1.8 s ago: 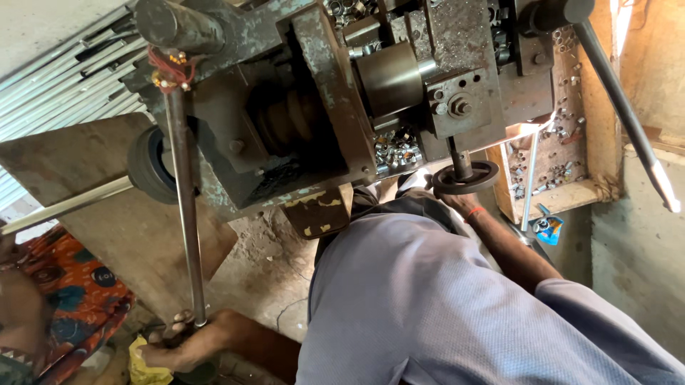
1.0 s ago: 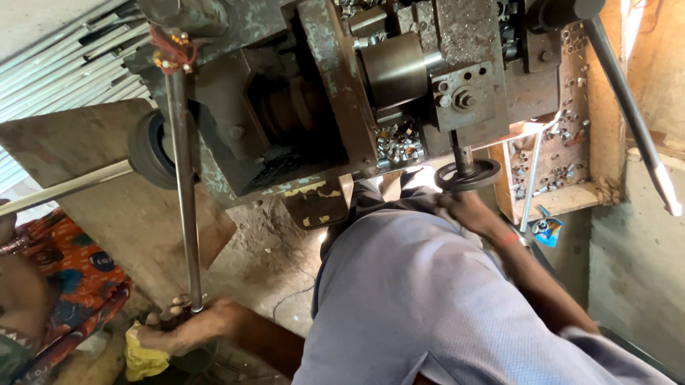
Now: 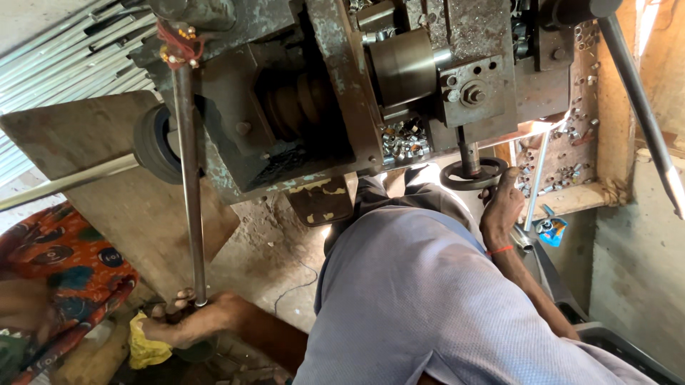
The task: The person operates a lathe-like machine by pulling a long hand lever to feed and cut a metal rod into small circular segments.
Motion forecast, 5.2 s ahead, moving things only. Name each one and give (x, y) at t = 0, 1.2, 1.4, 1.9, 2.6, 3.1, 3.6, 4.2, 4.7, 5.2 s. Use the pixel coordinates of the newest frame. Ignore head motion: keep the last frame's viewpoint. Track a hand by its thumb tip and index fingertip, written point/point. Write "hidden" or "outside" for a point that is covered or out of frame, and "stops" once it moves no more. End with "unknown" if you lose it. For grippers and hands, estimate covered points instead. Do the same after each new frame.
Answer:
left hand: (140, 327)/(157, 308) (138, 327)/(159, 308) (139, 328)/(156, 309) (143, 326)/(158, 311) (171, 319)/(154, 322) (158, 327)/(173, 313) (141, 318)/(159, 307) (138, 316)/(157, 307) (136, 321)/(156, 305) (140, 321)/(159, 306)
right hand: (516, 170)/(482, 184) (526, 156)/(503, 187) (526, 156)/(505, 187) (464, 181)/(467, 204) (481, 178)/(476, 168) (436, 181)/(442, 184) (464, 173)/(458, 167) (526, 154)/(504, 189) (522, 159)/(498, 188) (492, 187)/(477, 191)

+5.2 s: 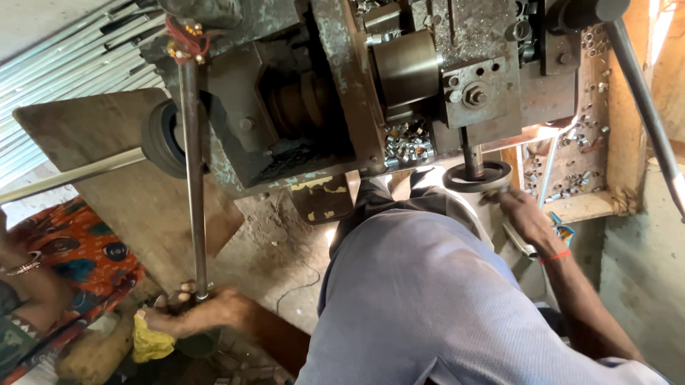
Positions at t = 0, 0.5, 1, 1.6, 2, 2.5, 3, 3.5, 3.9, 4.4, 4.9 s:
right hand: (495, 193)/(480, 197) (458, 183)/(450, 177) (451, 188)/(449, 188) (530, 164)/(507, 190) (484, 182)/(474, 196) (466, 200)/(457, 200) (454, 199)/(452, 200) (479, 177)/(472, 202) (525, 161)/(505, 194) (451, 185)/(450, 193) (456, 188)/(452, 185)

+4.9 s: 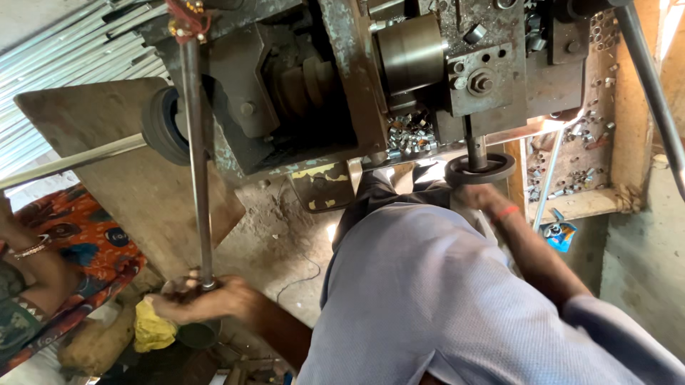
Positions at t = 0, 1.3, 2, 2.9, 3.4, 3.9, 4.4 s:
right hand: (463, 184)/(458, 181) (536, 152)/(513, 179) (498, 175)/(492, 176) (483, 175)/(480, 171) (532, 154)/(503, 180) (513, 167)/(492, 186) (488, 201)/(472, 200)

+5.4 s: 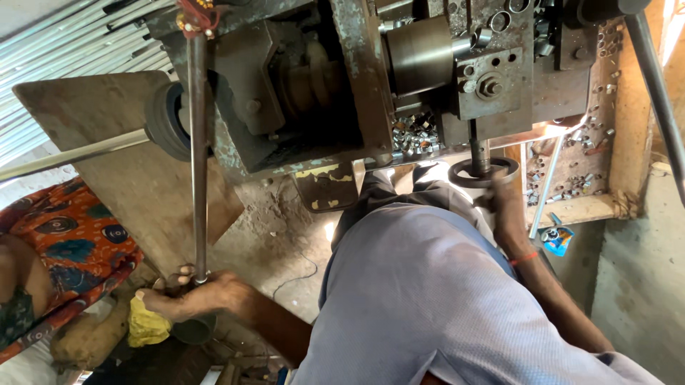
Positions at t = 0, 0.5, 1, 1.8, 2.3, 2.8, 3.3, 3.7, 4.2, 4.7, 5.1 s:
right hand: (493, 169)/(480, 186) (539, 154)/(516, 183) (457, 181)/(456, 178) (468, 191)/(461, 194) (505, 169)/(483, 182) (546, 151)/(521, 179) (465, 176)/(459, 174) (466, 181)/(466, 182) (489, 177)/(479, 169) (533, 158)/(499, 166) (540, 152)/(519, 181)

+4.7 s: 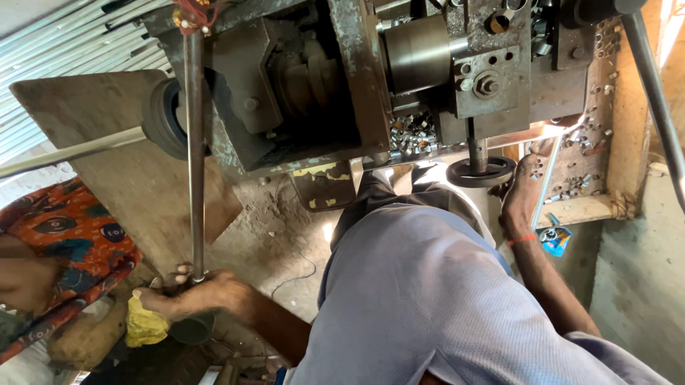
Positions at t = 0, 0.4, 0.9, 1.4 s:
left hand: (142, 299)/(157, 284) (140, 298)/(160, 285) (142, 301)/(146, 279) (155, 294)/(173, 286)
right hand: (533, 160)/(499, 168) (541, 154)/(519, 183) (482, 169)/(478, 171) (481, 174)/(473, 170)

